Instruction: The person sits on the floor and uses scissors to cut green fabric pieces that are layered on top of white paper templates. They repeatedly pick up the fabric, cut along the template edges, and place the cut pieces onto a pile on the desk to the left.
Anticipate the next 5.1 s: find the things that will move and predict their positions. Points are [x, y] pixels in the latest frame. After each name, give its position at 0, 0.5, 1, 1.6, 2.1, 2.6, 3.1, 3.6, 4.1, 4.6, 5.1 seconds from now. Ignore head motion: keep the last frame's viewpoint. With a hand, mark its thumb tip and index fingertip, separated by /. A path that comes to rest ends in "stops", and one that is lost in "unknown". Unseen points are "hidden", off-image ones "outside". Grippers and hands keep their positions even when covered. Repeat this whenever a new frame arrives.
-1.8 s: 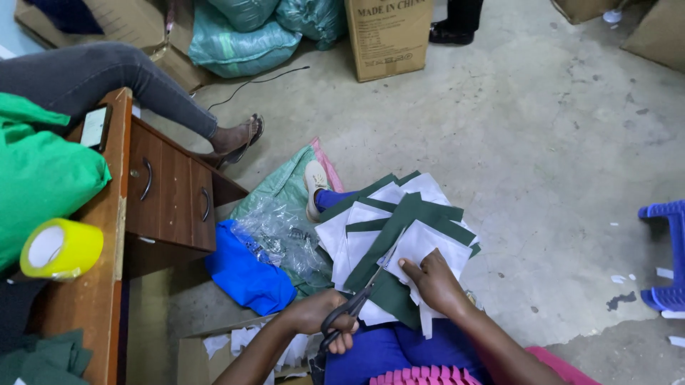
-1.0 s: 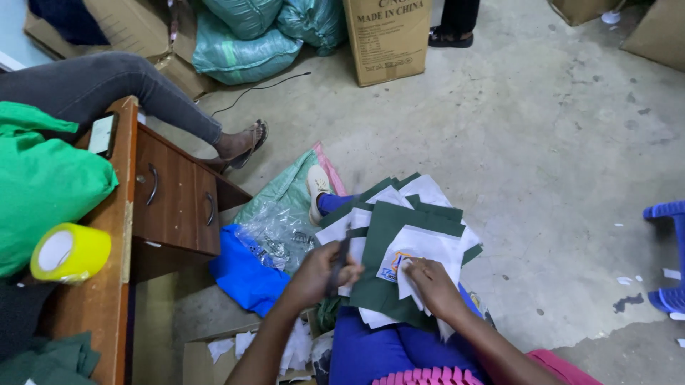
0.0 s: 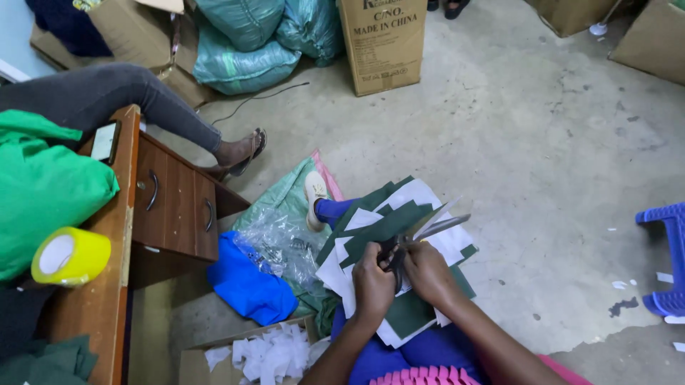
black-handled scissors: [405, 242] [389, 255] [374, 311] [370, 331] [372, 320] [375, 299] [362, 297] [363, 227] [341, 235] [361, 290] [334, 337]
green fabric piece with logo and white backing: [412, 280] [403, 277] [403, 273] [400, 272] [392, 277] [399, 278] [395, 276] [389, 277] [382, 260] [396, 277] [400, 280]
left hand: [391, 254]/[384, 258] [389, 278]/[380, 276] [369, 346]/[368, 356] [356, 379]/outside [369, 357]/[373, 365] [374, 320]/[380, 333] [368, 321]/[364, 332] [371, 252]/[360, 249] [351, 245]/[347, 245] [363, 316]/[355, 330] [326, 366]/[325, 376]
right hand: [402, 250]/[403, 262] [391, 262]/[399, 272] [399, 253]/[418, 258] [400, 257]/[420, 259] [391, 262]/[410, 272] [391, 275]/[407, 286] [426, 268]/[406, 263] [395, 270]/[405, 277] [390, 257]/[391, 271] [401, 264]/[401, 274] [403, 263]/[407, 273]

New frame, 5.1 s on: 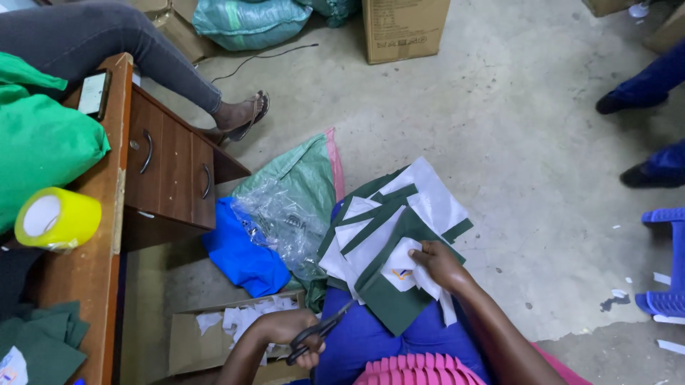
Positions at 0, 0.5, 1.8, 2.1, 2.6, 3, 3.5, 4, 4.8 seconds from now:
black-handled scissors: [332, 321] [352, 298] [311, 248] [99, 363] [49, 367] [351, 221] [361, 232] [359, 224] [344, 221]
green fabric piece with logo and white backing: [407, 272] [405, 270] [352, 260] [140, 297] outside [12, 359] stops
green fabric piece with logo and white backing: hidden hidden [404, 266] [404, 266] [393, 265] [399, 259] [397, 261] [396, 233] [397, 234]
left hand: [322, 350]/[321, 359] [346, 324]/[344, 333] [325, 266]/[316, 259] [120, 337]/[117, 340] [88, 348]/[90, 353] [349, 249]/[342, 243] [359, 251]/[355, 245] [356, 246]/[350, 240] [366, 230]/[362, 226]
right hand: [410, 251]/[413, 262] [408, 255]/[424, 262] [432, 253]/[426, 245] [402, 257]/[412, 257] [402, 259]/[413, 269] [405, 298]/[414, 283] [426, 264]/[434, 272] [384, 249]/[377, 238] [381, 244]/[379, 248]

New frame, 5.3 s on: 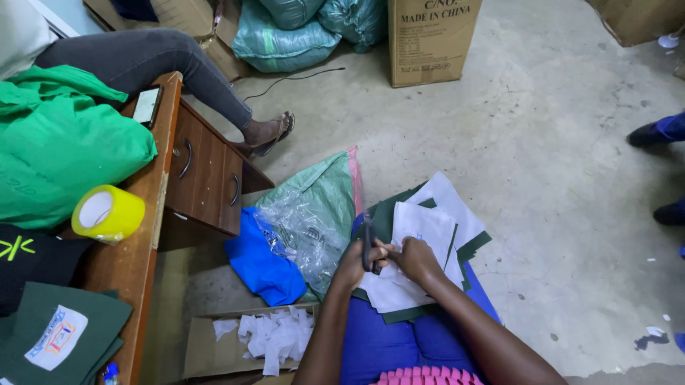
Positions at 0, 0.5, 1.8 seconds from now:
black-handled scissors: [367, 240] [369, 324] [383, 280]
left hand: [391, 253]/[387, 248] [356, 361]/[358, 370] [385, 299]/[394, 308]
right hand: [385, 252]/[401, 255] [405, 244]/[408, 246] [395, 255]/[405, 239]

